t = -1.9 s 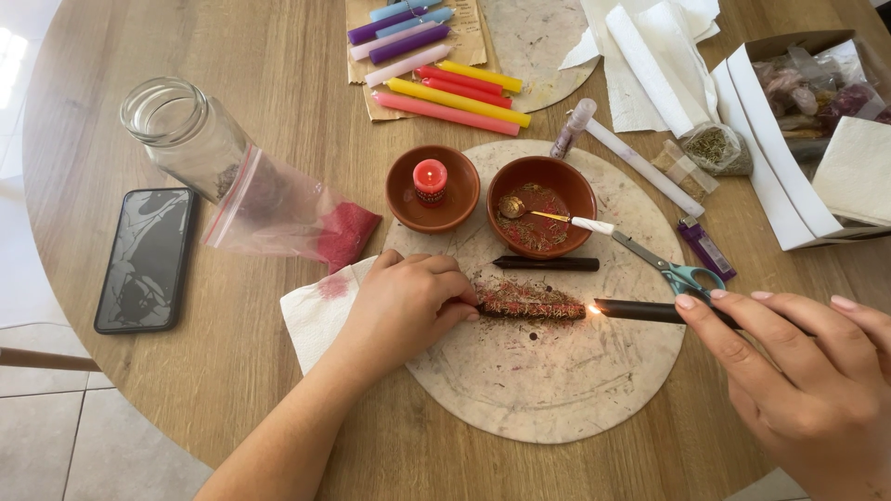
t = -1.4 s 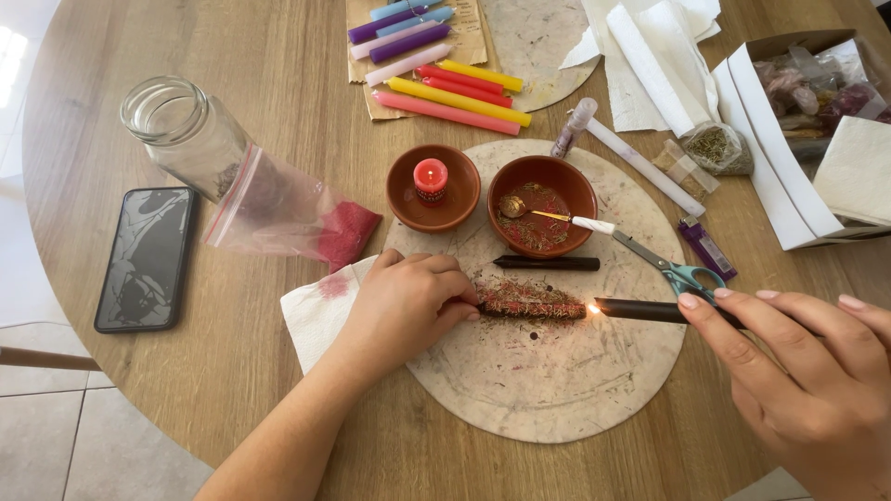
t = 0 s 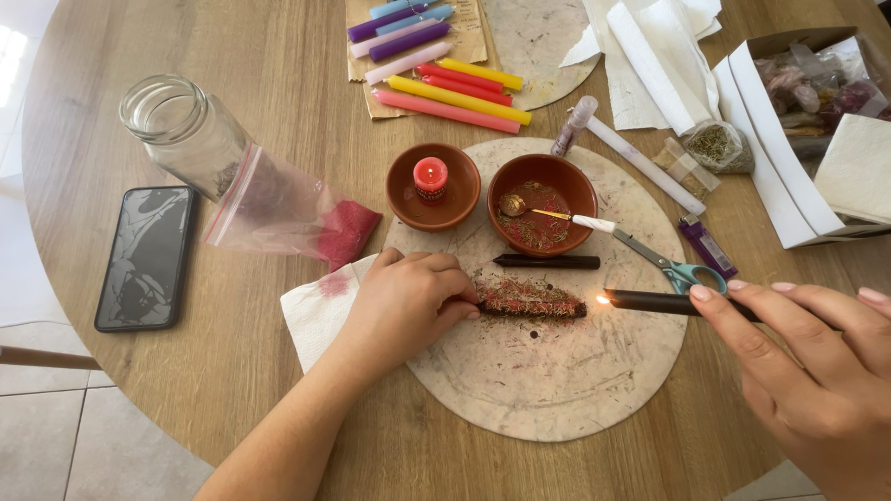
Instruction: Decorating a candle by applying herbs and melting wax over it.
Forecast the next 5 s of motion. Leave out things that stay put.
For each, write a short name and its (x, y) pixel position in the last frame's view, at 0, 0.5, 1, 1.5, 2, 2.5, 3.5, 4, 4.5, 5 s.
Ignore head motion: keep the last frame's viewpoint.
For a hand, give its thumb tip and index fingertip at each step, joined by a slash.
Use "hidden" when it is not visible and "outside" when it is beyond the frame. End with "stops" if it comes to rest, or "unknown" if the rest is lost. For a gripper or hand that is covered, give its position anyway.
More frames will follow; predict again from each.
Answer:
long black taper candle: (682, 305) (677, 303) (675, 306) (676, 306) (671, 306) (670, 303) (665, 304) (660, 304) stops
right hand: (773, 316)/(704, 294) (764, 317)/(700, 293) (772, 319)/(699, 296) (770, 320)/(697, 297) (764, 318)/(693, 295) (756, 310)/(693, 293) (753, 313)/(686, 293) (741, 316)/(683, 289) (737, 311)/(682, 287) (731, 309)/(676, 288)

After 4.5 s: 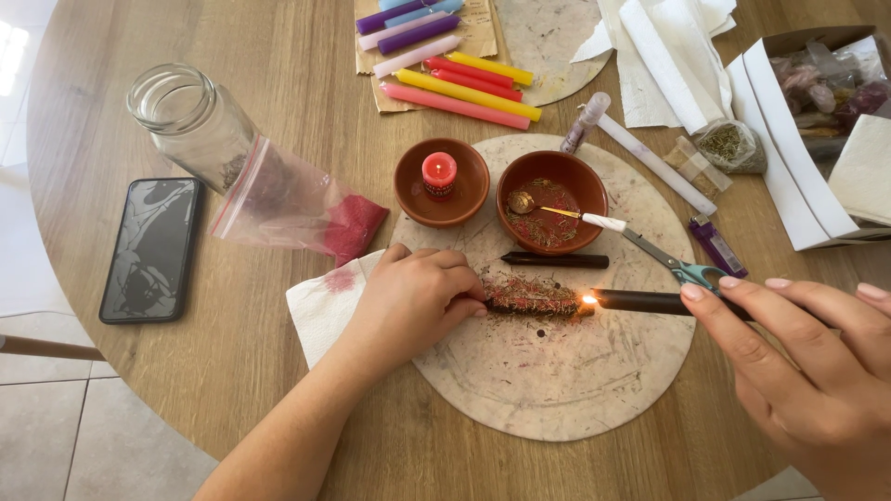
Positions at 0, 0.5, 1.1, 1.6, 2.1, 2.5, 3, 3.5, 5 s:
long black taper candle: (672, 303) (669, 302) (665, 302) (664, 297) (663, 299) (660, 300) (659, 298) (656, 300) (648, 298)
right hand: (752, 314)/(695, 288) (746, 311)/(690, 289) (736, 308)/(683, 288) (738, 304)/(686, 282) (746, 309)/(684, 284) (738, 309)/(682, 286) (735, 306)/(679, 283) (742, 315)/(676, 282) (740, 318)/(667, 282)

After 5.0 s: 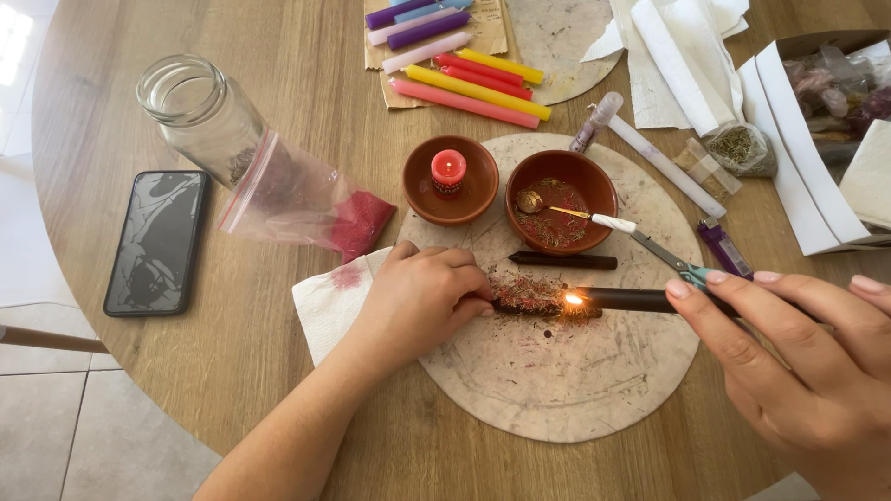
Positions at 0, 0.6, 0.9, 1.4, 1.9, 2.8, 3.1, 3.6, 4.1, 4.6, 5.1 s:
long black taper candle: (660, 301) (655, 299) (655, 298) (653, 298) (648, 296) (638, 296) (637, 295) (633, 294) (632, 294) (629, 293) (620, 295)
right hand: (754, 323)/(680, 285) (759, 322)/(675, 285) (749, 320)/(671, 282) (756, 322)/(671, 284) (745, 320)/(666, 282) (718, 310)/(654, 282) (719, 309)/(653, 282) (707, 304)/(649, 280) (697, 303)/(646, 278) (700, 305)/(643, 278) (684, 297)/(633, 283)

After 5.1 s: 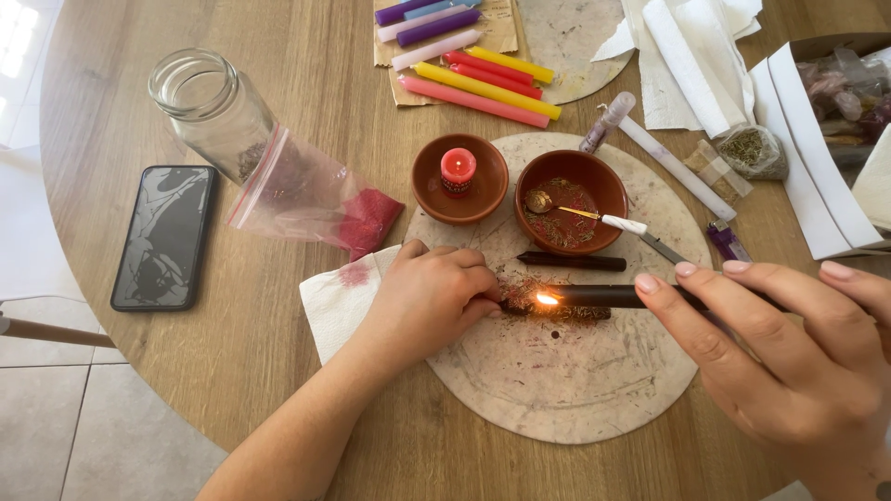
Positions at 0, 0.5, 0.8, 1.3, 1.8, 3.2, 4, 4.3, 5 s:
long black taper candle: (633, 296) (630, 295) (627, 294) (624, 291) (620, 291) (639, 290) (647, 295) (653, 296) (668, 295)
right hand: (699, 299)/(646, 284) (693, 301)/(643, 282) (691, 295)/(638, 280) (665, 276)/(636, 280) (670, 282)/(633, 281) (716, 306)/(653, 273) (726, 308)/(662, 278) (733, 315)/(669, 282) (761, 322)/(687, 278)

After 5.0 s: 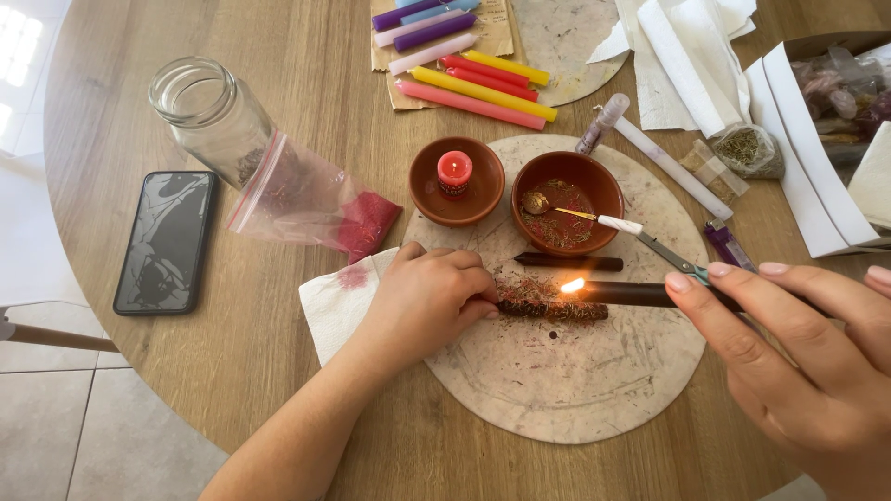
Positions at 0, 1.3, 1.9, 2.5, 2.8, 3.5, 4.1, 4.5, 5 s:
long black taper candle: (663, 295) (678, 296) (687, 298) (695, 298) (699, 300) (715, 301) (726, 299) (727, 304) (740, 305)
right hand: (756, 321)/(681, 278) (758, 310)/(696, 282) (774, 302)/(706, 281) (795, 306)/(716, 285) (789, 309)/(720, 287) (803, 309)/(743, 287) (825, 310)/(751, 285) (828, 313)/(755, 292) (841, 322)/(766, 294)

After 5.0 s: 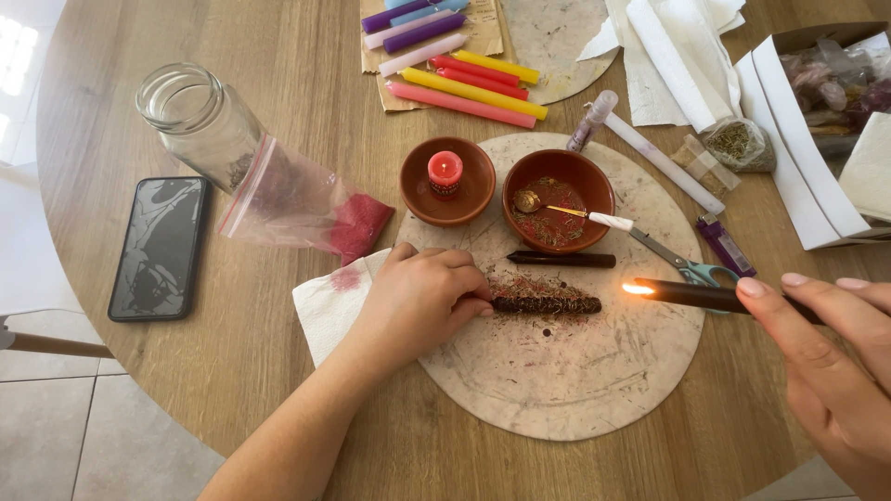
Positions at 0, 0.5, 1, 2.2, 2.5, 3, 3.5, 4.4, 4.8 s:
long black taper candle: (727, 299) (730, 301) (727, 303) (704, 327) (696, 327) (708, 340) (708, 340) (693, 319) (629, 330)
herb-coated candle: (540, 303) (542, 305) (542, 305) (562, 315) (561, 317) (560, 317) (559, 322) (617, 346) (617, 346)
left hand: (490, 305)/(476, 298) (489, 304)/(477, 299) (491, 305)/(477, 298) (493, 318)/(482, 307) (497, 318)/(484, 308) (492, 319)/(484, 306) (492, 318)/(485, 305) (625, 372)/(622, 309) (667, 325)/(657, 324)
right hand: (828, 314)/(753, 288) (828, 314)/(754, 291) (824, 312)/(751, 292) (707, 334)/(713, 318) (687, 335)/(698, 312) (623, 344)/(613, 318) (625, 354)/(613, 325) (676, 347)/(710, 327) (728, 305)/(729, 278)

